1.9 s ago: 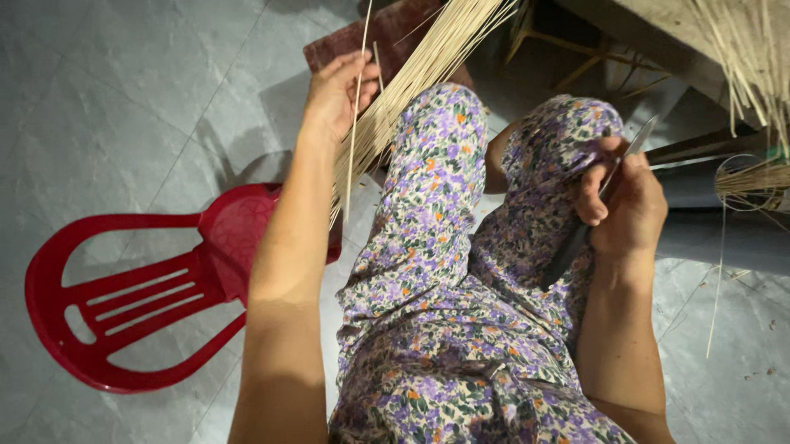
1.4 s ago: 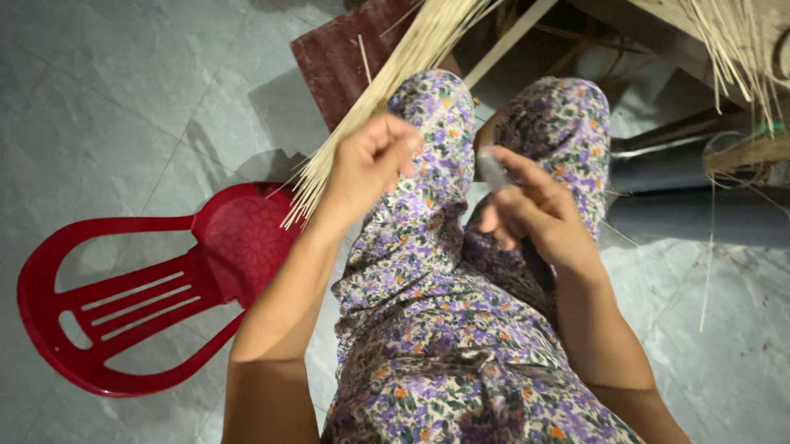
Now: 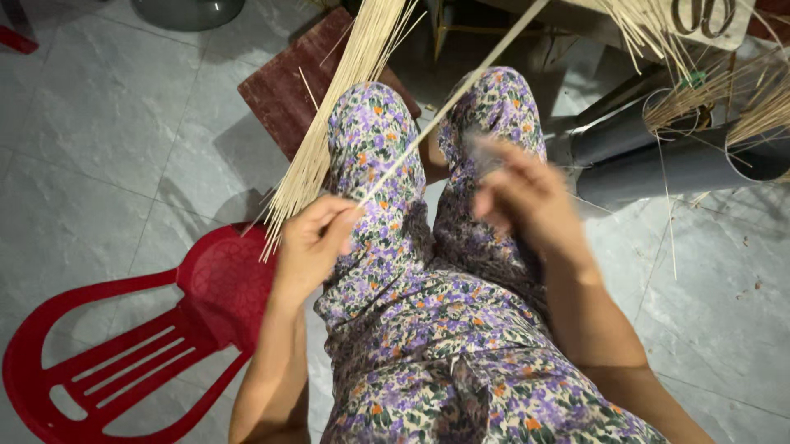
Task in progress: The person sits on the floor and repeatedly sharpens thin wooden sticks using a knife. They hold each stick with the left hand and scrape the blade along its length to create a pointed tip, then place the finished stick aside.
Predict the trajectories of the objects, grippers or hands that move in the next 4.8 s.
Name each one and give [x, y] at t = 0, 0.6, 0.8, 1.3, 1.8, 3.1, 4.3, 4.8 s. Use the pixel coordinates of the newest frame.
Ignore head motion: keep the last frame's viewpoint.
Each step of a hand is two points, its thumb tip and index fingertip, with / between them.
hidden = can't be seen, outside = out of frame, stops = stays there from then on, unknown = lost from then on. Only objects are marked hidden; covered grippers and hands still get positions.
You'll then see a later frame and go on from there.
black-handled knife: [509, 191] [501, 197] [541, 177] [626, 167] [476, 214] [614, 162] [552, 183] [509, 206]
thin wooden stick: [438, 117] [488, 147] [501, 146] [406, 161] [364, 206] [448, 125] [434, 178] [413, 142]
left hand: [356, 215]/[360, 212] [370, 227]/[373, 228] [358, 231]/[360, 231] [335, 229]/[339, 232] [371, 163]/[379, 164] [361, 218]/[364, 216] [364, 226]/[367, 210] [369, 218]/[373, 206]
right hand: [495, 174]/[481, 144] [489, 165]/[479, 149] [538, 144]/[528, 129] [640, 118]/[638, 105] [456, 192]/[438, 168] [629, 116]/[636, 95] [551, 143]/[544, 123] [496, 188]/[483, 151]

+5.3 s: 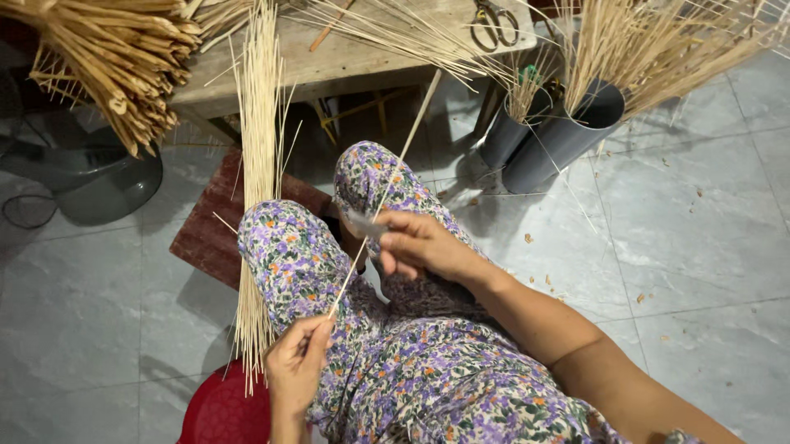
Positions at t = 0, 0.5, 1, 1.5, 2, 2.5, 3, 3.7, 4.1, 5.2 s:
black-handled knife: [405, 250] [474, 195] [386, 293] [441, 226] [447, 240] [415, 256] [496, 184] [422, 252] [412, 259] [411, 261]
thin wooden stick: [381, 203] [314, 222] [377, 193] [374, 246] [316, 264] [373, 242] [334, 262] [384, 209] [388, 198] [388, 204]
left hand: [328, 327]/[329, 317] [277, 353]/[277, 344] [338, 314]/[340, 307] [311, 355]/[312, 346] [297, 340]/[300, 336] [331, 331]/[332, 327] [310, 335]/[312, 333] [336, 313]/[339, 306] stops
right hand: [385, 239]/[367, 234] [461, 159]/[448, 146] [361, 294]/[336, 284] [423, 203]/[408, 193] [421, 215]/[402, 189] [392, 242]/[376, 232] [481, 146]/[475, 130] [399, 232]/[379, 213] [392, 247]/[374, 236] [390, 247]/[373, 239]

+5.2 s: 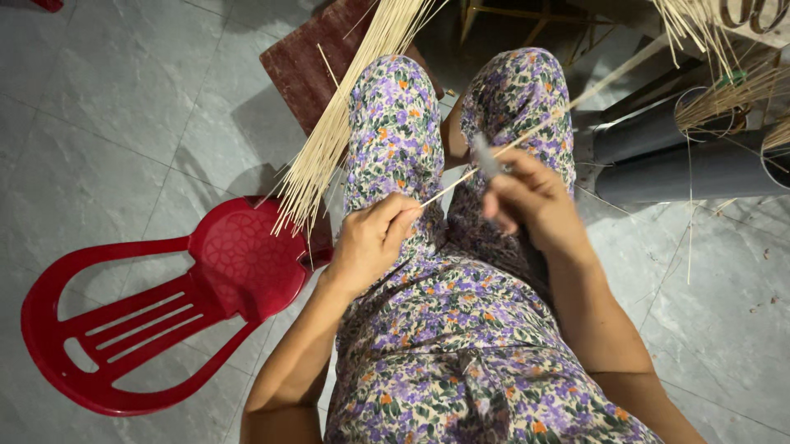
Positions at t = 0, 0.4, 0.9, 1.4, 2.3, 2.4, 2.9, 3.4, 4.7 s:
black-handled knife: [509, 203] [604, 177] [483, 226] [573, 185] [490, 211] [518, 203] [631, 174] [480, 230] [574, 203]
thin wooden stick: [531, 132] [566, 145] [533, 128] [555, 136] [524, 130] [526, 138] [528, 157] [536, 138] [512, 150]
left hand: [415, 210]/[414, 209] [406, 221]/[405, 211] [427, 209]/[431, 206] [383, 228]/[387, 230] [420, 218]/[423, 222] [406, 225]/[411, 228] [337, 236]/[345, 237] [417, 211]/[421, 215] [372, 230]/[378, 231]
right hand: [497, 178]/[484, 160] [615, 132]/[610, 106] [464, 204]/[447, 182] [578, 145]/[571, 129] [480, 189]/[467, 171] [512, 169]/[504, 152] [650, 130]/[649, 113] [462, 215]/[439, 187] [573, 161]/[563, 129]

